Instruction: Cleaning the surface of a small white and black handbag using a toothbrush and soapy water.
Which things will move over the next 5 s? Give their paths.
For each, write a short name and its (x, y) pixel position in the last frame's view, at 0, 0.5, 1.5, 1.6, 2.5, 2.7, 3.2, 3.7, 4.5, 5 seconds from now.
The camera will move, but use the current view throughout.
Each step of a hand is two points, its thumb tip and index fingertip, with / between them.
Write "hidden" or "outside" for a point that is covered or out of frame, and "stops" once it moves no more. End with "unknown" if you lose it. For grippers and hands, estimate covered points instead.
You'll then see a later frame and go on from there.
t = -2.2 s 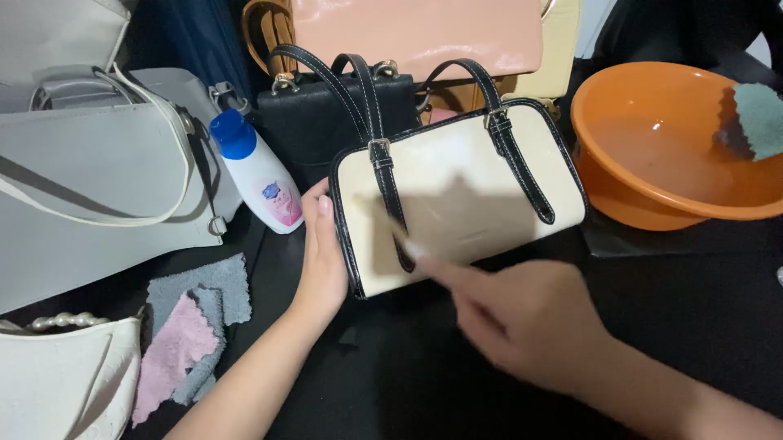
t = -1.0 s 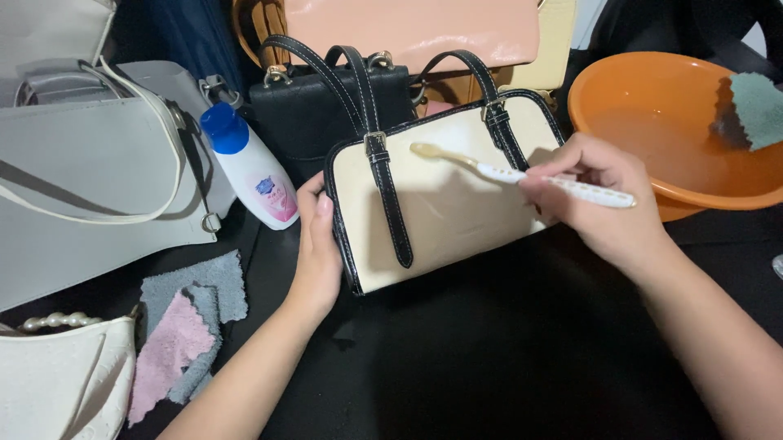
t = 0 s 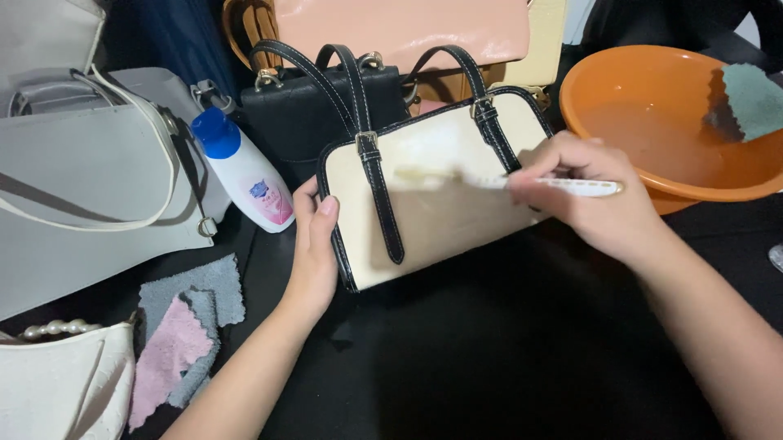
white toothbrush: (502, 183) (514, 222) (451, 253) (434, 262) (446, 227) (434, 247) (421, 253) (423, 247) (438, 265) (419, 283)
small white handbag with black trim and straps: (439, 186) (444, 190) (453, 170) stops
left hand: (328, 202)/(328, 177) (336, 206)/(331, 140) (385, 132)/(372, 131) (379, 125)/(341, 134) (337, 90)/(344, 107) (336, 92)/(338, 112) (335, 91)/(325, 123) (324, 91)/(343, 103) (333, 91)/(327, 121) (334, 92)/(330, 120)
right hand: (513, 185)/(514, 192) (516, 217)/(549, 234) (468, 277)/(472, 274) (443, 285)/(451, 281) (458, 243)/(461, 251) (451, 265)/(451, 271) (440, 270)/(440, 274) (442, 259)/(444, 259) (462, 285)/(462, 291) (438, 306)/(443, 310)

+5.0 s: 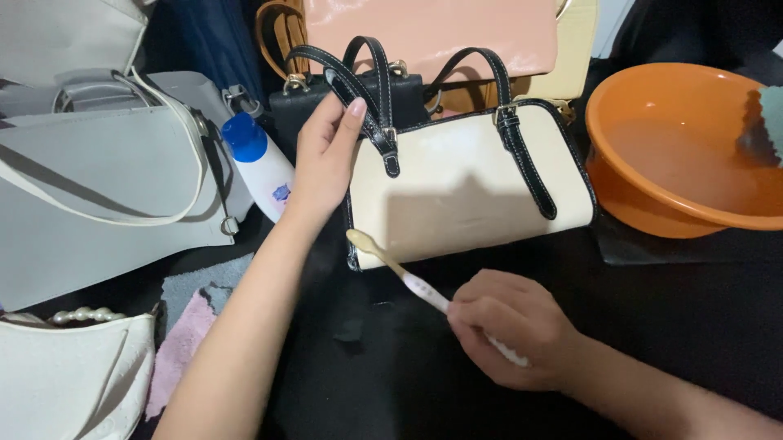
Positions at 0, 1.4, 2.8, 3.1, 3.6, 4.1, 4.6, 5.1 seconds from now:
white toothbrush: (433, 296) (477, 230) (452, 276) (446, 293) (482, 239) (433, 277) (437, 271) (444, 237)
left hand: (359, 103)/(354, 130) (358, 104)/(351, 132) (360, 103)/(355, 130) (358, 104)/(365, 121) (359, 104)/(355, 133) (358, 103)/(372, 94) (357, 103)/(372, 107) (356, 103)/(364, 119)
right hand: (451, 321)/(456, 325) (490, 260)/(493, 262) (471, 294)/(478, 303) (465, 314)/(483, 325) (497, 256)/(512, 275) (456, 301)/(456, 305) (457, 293)/(456, 297) (465, 260)/(463, 260)

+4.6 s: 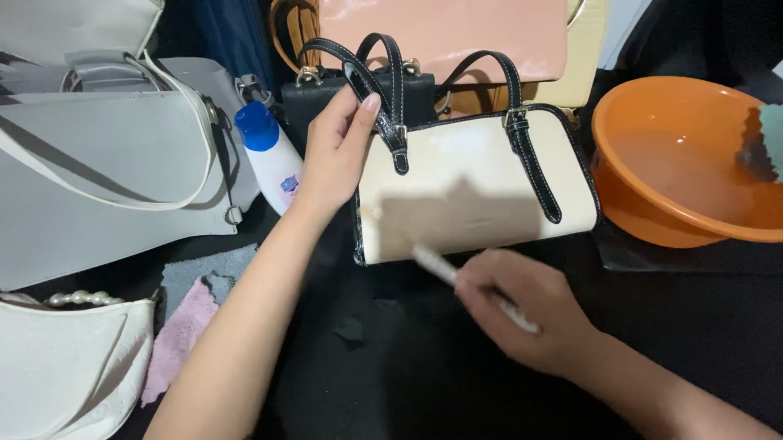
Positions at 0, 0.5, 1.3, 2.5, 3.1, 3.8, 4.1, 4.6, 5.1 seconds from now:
white toothbrush: (444, 269) (453, 236) (457, 233) (454, 230) (436, 244) (438, 277) (429, 213) (459, 223) (438, 223)
small white handbag with black trim and straps: (477, 183) (476, 185) (475, 189) (475, 201) (474, 202) (472, 200) stops
left hand: (373, 99)/(386, 104) (372, 99)/(378, 115) (375, 95)/(364, 128) (393, 98)/(366, 132) (392, 97)/(370, 138) (385, 89)/(353, 128) (381, 85)/(354, 124) (375, 91)/(378, 122) (378, 90)/(379, 121)
right hand: (463, 291)/(462, 295) (472, 259)/(470, 259) (473, 260)/(471, 262) (473, 257)/(480, 266) (445, 268)/(462, 287) (452, 301)/(461, 323) (439, 231)/(453, 244) (482, 242)/(480, 228) (452, 251)/(464, 253)

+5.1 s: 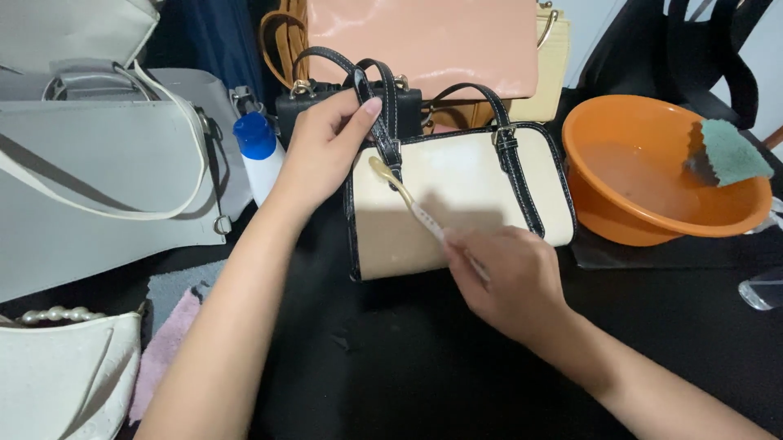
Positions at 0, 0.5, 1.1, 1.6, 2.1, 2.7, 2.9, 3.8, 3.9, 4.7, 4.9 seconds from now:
white toothbrush: (431, 225) (416, 244) (429, 227) (429, 228) (429, 232) (420, 249) (429, 232) (414, 252) (425, 225) (413, 256) (428, 235)
left hand: (372, 102)/(372, 131) (381, 102)/(349, 138) (389, 106)/(353, 142) (385, 106)/(349, 140) (384, 105)/(363, 146) (384, 106)/(343, 139) (383, 105)/(345, 138) (381, 104)/(341, 139) (381, 103)/(359, 145) stops
right hand: (445, 251)/(455, 252) (428, 277)/(426, 271) (443, 264)/(435, 234) (448, 265)/(440, 244) (449, 270)/(441, 247) (440, 281)/(422, 255) (448, 275)/(443, 258) (434, 280)/(429, 264) (443, 263)/(437, 241) (435, 287)/(429, 269) (445, 274)/(438, 256)

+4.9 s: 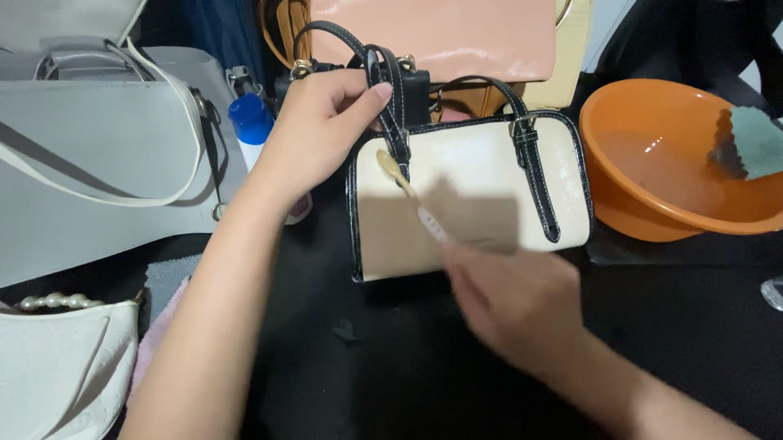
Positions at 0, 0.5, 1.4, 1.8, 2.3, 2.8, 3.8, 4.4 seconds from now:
white toothbrush: (434, 227) (440, 229) (439, 238) (442, 237) (434, 251) (433, 265) (473, 241) (490, 233)
left hand: (385, 87)/(366, 133) (382, 86)/(358, 130) (384, 89)/(345, 126) (383, 88)/(341, 123) (378, 86)/(342, 125) (377, 88)/(340, 126) (375, 87)/(349, 131) (378, 89)/(349, 132)
right hand: (452, 269)/(445, 250) (460, 267)/(453, 252) (462, 281)/(455, 265) (464, 272)/(462, 269) (455, 285)/(450, 277) (456, 303)/(439, 273) (503, 265)/(490, 261) (526, 255)/(506, 239)

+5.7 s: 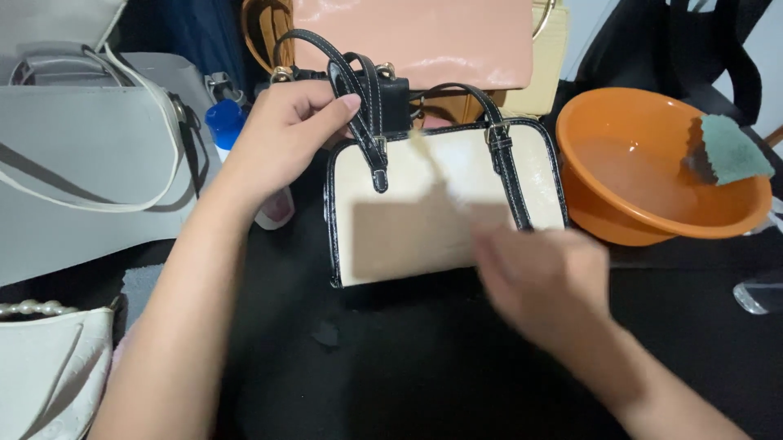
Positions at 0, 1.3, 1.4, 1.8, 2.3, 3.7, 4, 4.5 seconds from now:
white toothbrush: (462, 205) (442, 234) (463, 218) (440, 252) (405, 286) (417, 290) (465, 251) (427, 287)
left hand: (355, 97)/(340, 142) (353, 96)/(337, 140) (351, 97)/(339, 139) (352, 99)/(325, 140) (353, 97)/(328, 140) (353, 99)/(328, 139) (349, 95)/(323, 138) (338, 99)/(337, 132)
right hand: (481, 242)/(500, 260) (465, 281)/(447, 245) (494, 256)/(468, 229) (451, 294)/(436, 243) (432, 333)/(408, 296) (436, 353)/(408, 291) (483, 306)/(462, 246) (444, 352)/(421, 288)

